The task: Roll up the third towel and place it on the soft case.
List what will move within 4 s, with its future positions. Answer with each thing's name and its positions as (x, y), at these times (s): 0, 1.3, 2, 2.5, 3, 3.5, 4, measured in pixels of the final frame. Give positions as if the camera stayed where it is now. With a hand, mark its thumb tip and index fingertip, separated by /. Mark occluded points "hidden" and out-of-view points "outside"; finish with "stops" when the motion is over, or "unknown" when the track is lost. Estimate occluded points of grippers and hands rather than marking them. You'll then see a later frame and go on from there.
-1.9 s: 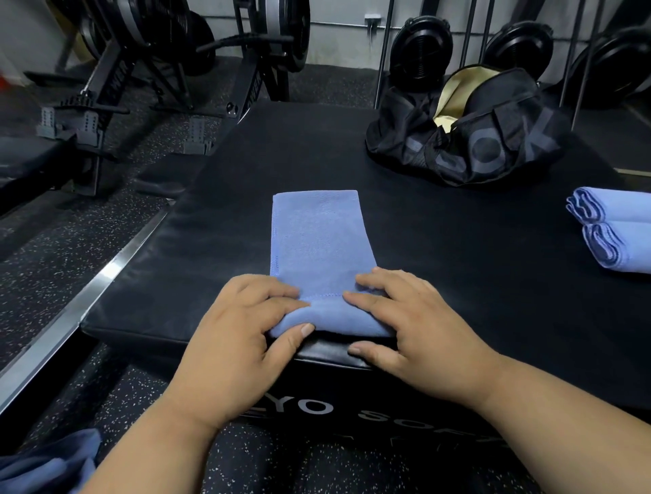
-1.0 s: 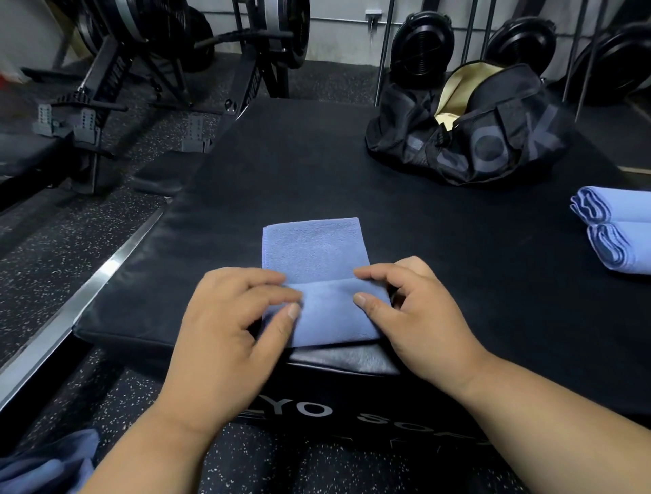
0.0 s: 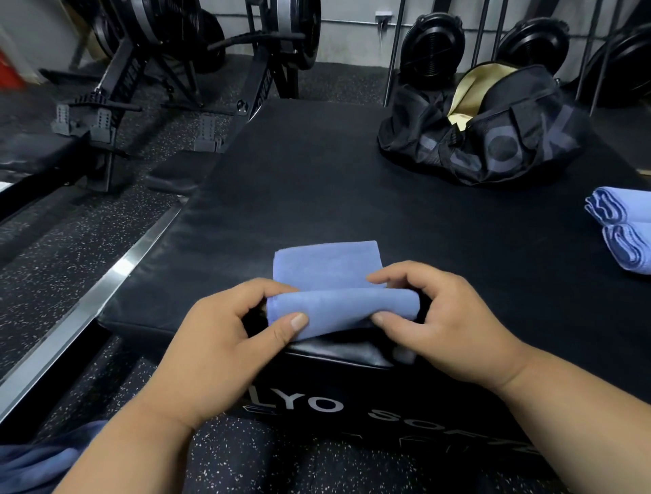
light blue towel: (334, 297) (354, 309) (350, 317) (383, 339) (583, 331) outside outside
left hand: (305, 317)/(300, 297) (338, 308)/(326, 271) (300, 287)/(299, 271) (301, 304)/(292, 285) (471, 309)/(423, 273) outside/(641, 299) outside
right hand: (377, 317)/(372, 285) (365, 305)/(351, 269) (368, 288)/(376, 264) (397, 282)/(396, 285) (551, 280)/(549, 267) outside outside

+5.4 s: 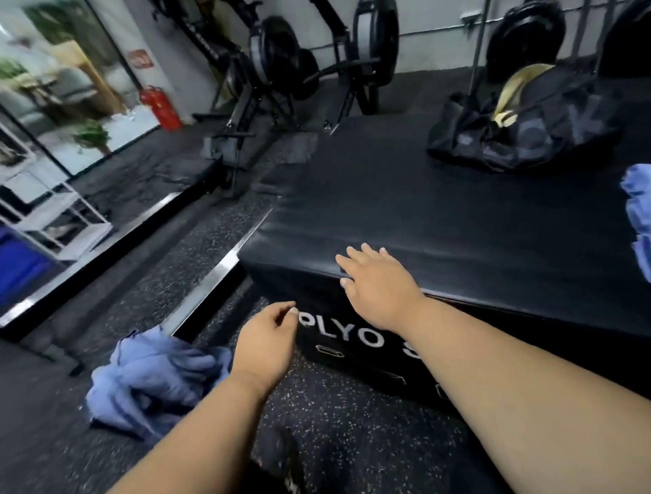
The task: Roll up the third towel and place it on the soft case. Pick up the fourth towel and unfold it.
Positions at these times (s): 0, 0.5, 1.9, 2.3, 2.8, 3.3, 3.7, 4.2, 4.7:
light blue towel with Yoga Fitness logo: (153, 372) (153, 372) (160, 363) (161, 365) (149, 361) (106, 338) (98, 337) (171, 418) (234, 417)
left hand: (294, 310)/(298, 304) (155, 392)/(148, 376) (143, 348)/(135, 346) (138, 358)/(129, 355) (110, 339)/(109, 338) (59, 299)/(57, 293) (2, 275)/outside outside (13, 337)/(14, 303)
right hand: (346, 276)/(340, 252) (191, 368)/(185, 344) (195, 347)/(191, 335) (195, 353)/(192, 342) (192, 350)/(188, 337) (168, 332)/(166, 315) (165, 314)/(175, 274) (210, 366)/(212, 365) (339, 316)/(347, 335)

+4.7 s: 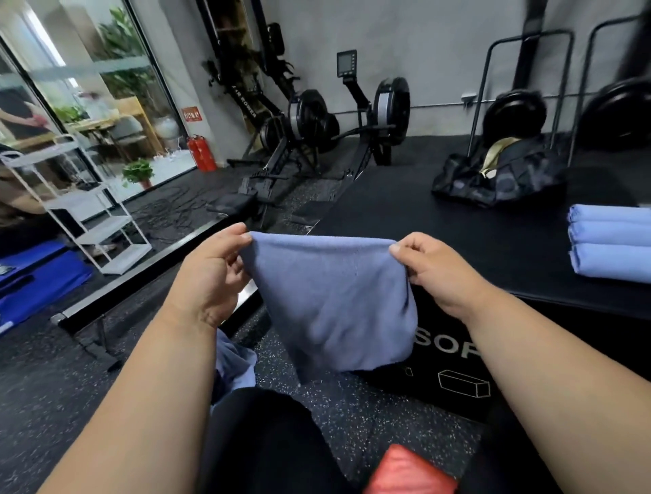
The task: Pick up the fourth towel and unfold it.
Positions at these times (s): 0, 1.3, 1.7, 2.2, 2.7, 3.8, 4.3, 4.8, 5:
light blue towel with Yoga Fitness logo: (331, 300) (368, 316) (388, 313) (399, 315) (384, 306) (352, 315) (377, 299) stops
left hand: (252, 238)/(250, 225) (331, 224)/(319, 216) (345, 238)/(337, 216) (339, 260)/(327, 230) (345, 283)/(344, 272) (290, 259)/(285, 248) (315, 311)/(324, 330) (322, 304)/(332, 324) (325, 305)/(337, 318)
right hand: (390, 246)/(392, 258) (349, 281)/(361, 278) (407, 248)/(411, 256) (410, 242)/(421, 246) (411, 237)/(415, 241) (378, 250)/(380, 259) (388, 217)/(401, 233) (394, 209)/(405, 222) (391, 211)/(402, 224)

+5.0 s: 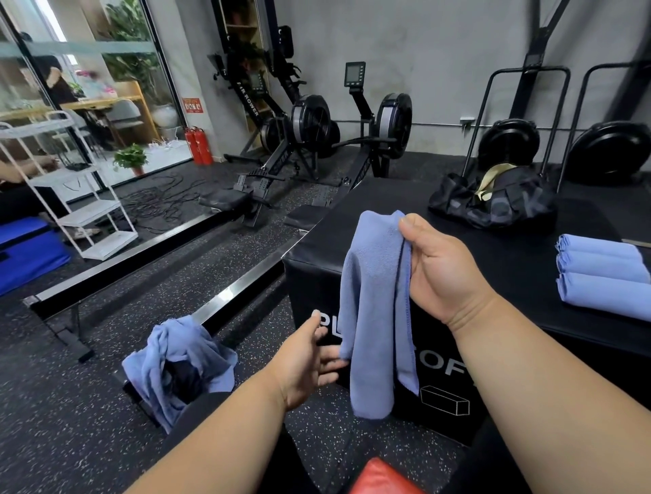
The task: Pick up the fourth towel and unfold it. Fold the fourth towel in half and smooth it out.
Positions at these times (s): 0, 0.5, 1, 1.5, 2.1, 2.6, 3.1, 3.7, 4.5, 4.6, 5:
light blue towel with Yoga Fitness logo: (376, 311) (354, 318) (355, 311) (372, 323) (402, 273) (403, 226) (402, 250) stops
left hand: (319, 312)/(329, 326) (268, 268)/(263, 251) (266, 260)/(257, 250) (282, 273)/(283, 252) (320, 224)/(325, 212) (351, 171)/(353, 155) (349, 266)/(350, 258) (344, 288)/(349, 274) (344, 296)/(347, 282) (343, 295)/(346, 282) (340, 288)/(344, 279)
right hand: (397, 225)/(407, 238) (427, 233)/(429, 249) (432, 250)/(432, 261) (453, 254)/(450, 256) (489, 225)/(489, 217) (468, 176)/(466, 173) (452, 261)/(451, 251) (451, 289)/(447, 284) (456, 301)/(455, 289) (455, 299)/(454, 289) (455, 293)/(453, 289)

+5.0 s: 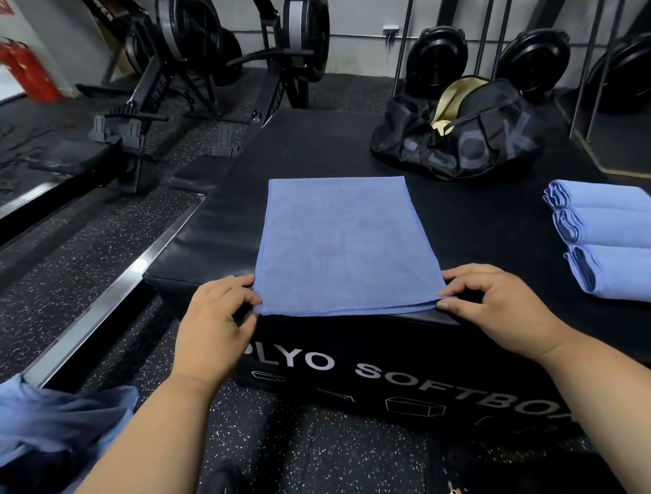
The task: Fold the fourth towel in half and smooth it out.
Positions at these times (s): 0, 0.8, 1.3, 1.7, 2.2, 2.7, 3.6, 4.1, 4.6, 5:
light blue towel with Yoga Fitness logo: (345, 247) (345, 243) (346, 236) (335, 230) (337, 235) (337, 242) (339, 235) (360, 367) hidden hidden
left hand: (254, 318)/(258, 306) (269, 321)/(266, 308) (256, 286)/(257, 286) (246, 256)/(248, 245) (233, 266)/(250, 251) (235, 271)/(241, 259) (208, 253)/(210, 250) outside unknown
right hand: (441, 305)/(440, 303) (440, 271)/(443, 275) (445, 267)/(446, 271) (461, 236)/(468, 234) (453, 256)/(465, 248) (433, 279)/(439, 262) (468, 245)/(466, 237) outside unknown

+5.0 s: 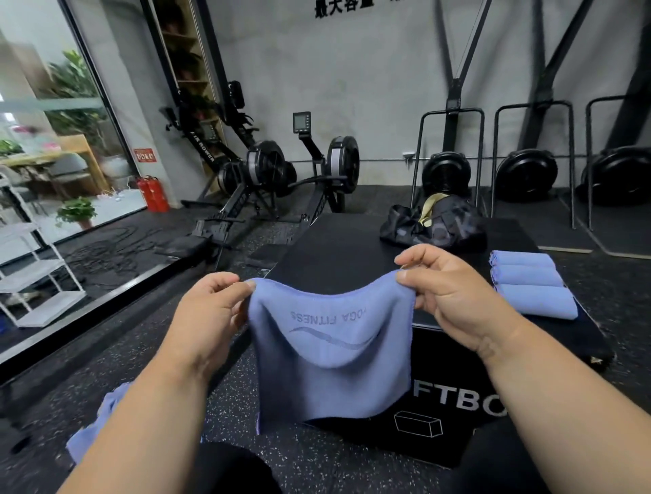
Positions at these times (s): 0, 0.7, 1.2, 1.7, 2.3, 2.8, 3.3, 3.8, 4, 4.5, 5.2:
light blue towel with Yoga Fitness logo: (334, 351) (360, 394) (350, 389) (331, 380) (324, 382) (349, 358) (361, 376) (299, 368) (313, 392) (309, 381) (319, 370)
left hand: (255, 284)/(241, 280) (340, 302)/(318, 302) (347, 316)/(330, 308) (314, 315)/(309, 305) (288, 314)/(283, 299) (295, 305)/(294, 287) (297, 312)/(300, 289) (322, 306)/(322, 291) (307, 334)/(321, 299) (283, 326)/(322, 281) (285, 300)/(300, 258)
right hand: (397, 276)/(397, 264) (352, 301)/(360, 293) (372, 282)/(347, 283) (369, 320)/(355, 304) (368, 331)/(378, 334) (378, 311)/(368, 269) (372, 329)/(371, 336) (359, 317)/(349, 327) (342, 332)/(334, 328) (326, 358)/(318, 326) (336, 380)/(330, 370)

